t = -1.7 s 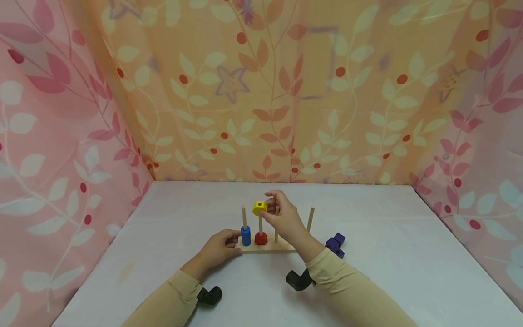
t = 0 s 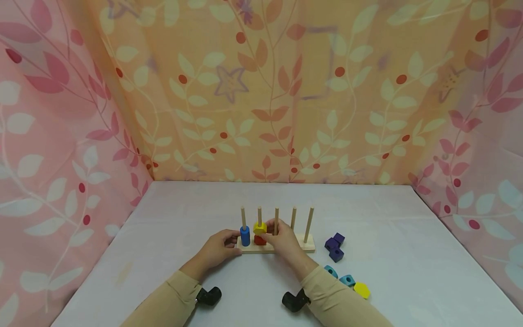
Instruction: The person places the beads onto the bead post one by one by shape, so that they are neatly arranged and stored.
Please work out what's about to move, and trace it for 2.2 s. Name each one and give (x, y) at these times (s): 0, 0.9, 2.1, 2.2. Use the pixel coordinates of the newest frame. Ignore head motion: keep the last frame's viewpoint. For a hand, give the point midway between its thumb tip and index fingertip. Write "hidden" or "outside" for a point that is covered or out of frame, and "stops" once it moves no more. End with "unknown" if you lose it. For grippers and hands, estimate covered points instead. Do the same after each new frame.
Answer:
right hand: (262, 232) (266, 230) (321, 244) (329, 249)

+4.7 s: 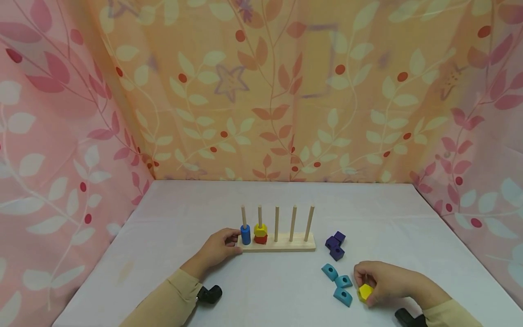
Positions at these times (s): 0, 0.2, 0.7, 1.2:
yellow hexagonal bead: (365, 292) (366, 293) (362, 284) (336, 255)
right hand: (363, 296) (362, 297) (359, 286) (335, 256)

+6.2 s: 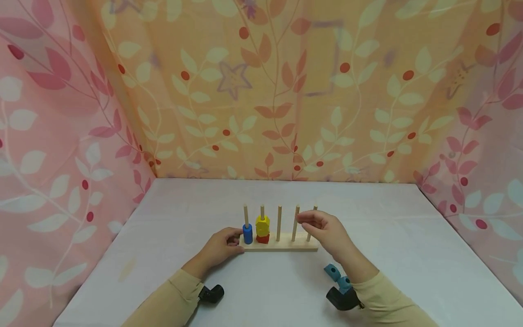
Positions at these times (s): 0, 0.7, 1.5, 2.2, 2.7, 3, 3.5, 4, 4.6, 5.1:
teal semicircular bead: (344, 283) (344, 283) (349, 284) (344, 261) (330, 213) (313, 199) (288, 198) (280, 203) (280, 210) (279, 219)
right hand: (298, 223) (336, 256) (350, 288) (346, 263) (332, 218) (316, 204) (289, 200) (280, 206) (281, 208) (282, 220)

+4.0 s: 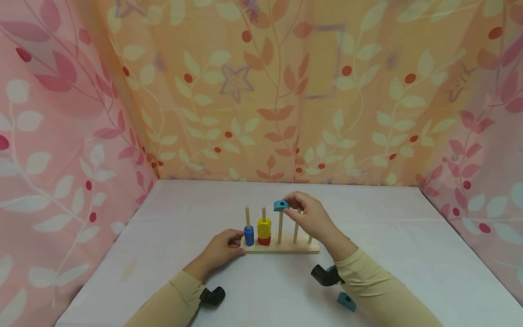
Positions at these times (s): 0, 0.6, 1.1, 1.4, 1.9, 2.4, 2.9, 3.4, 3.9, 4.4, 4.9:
teal semicircular bead: (281, 205) (281, 212) (280, 221) (280, 227) (280, 235) (279, 238) stops
right hand: (282, 208) (283, 210) (283, 222) (283, 229) (284, 232) (284, 232) (286, 232) (290, 232) (307, 238) (329, 260) (333, 273)

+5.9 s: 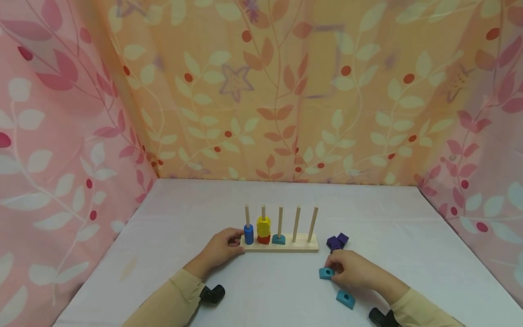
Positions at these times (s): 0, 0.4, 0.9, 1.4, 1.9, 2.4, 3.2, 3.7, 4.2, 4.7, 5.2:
teal semicircular bead: (326, 272) (325, 267) (315, 238) (291, 213) (282, 198) (280, 202) (279, 213) (279, 222) (279, 231) stops
right hand: (328, 277) (329, 270) (317, 242) (294, 216) (284, 201) (282, 204) (286, 209) (283, 219) (282, 232) (284, 236) (286, 229)

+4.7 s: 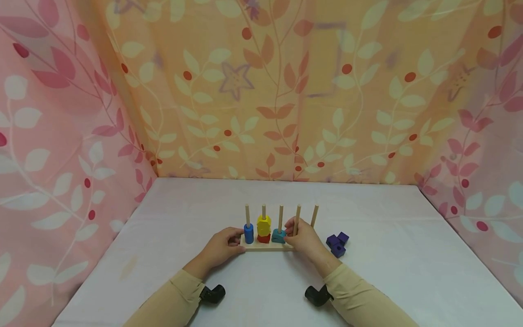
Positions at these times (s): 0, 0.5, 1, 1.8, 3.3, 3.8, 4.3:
teal semicircular bead: (346, 299) (346, 299) (346, 299) (346, 299) (333, 260) (315, 226) (292, 205)
right hand: (284, 235) (287, 229) (304, 232) (340, 280) (332, 263) (313, 229) (293, 206)

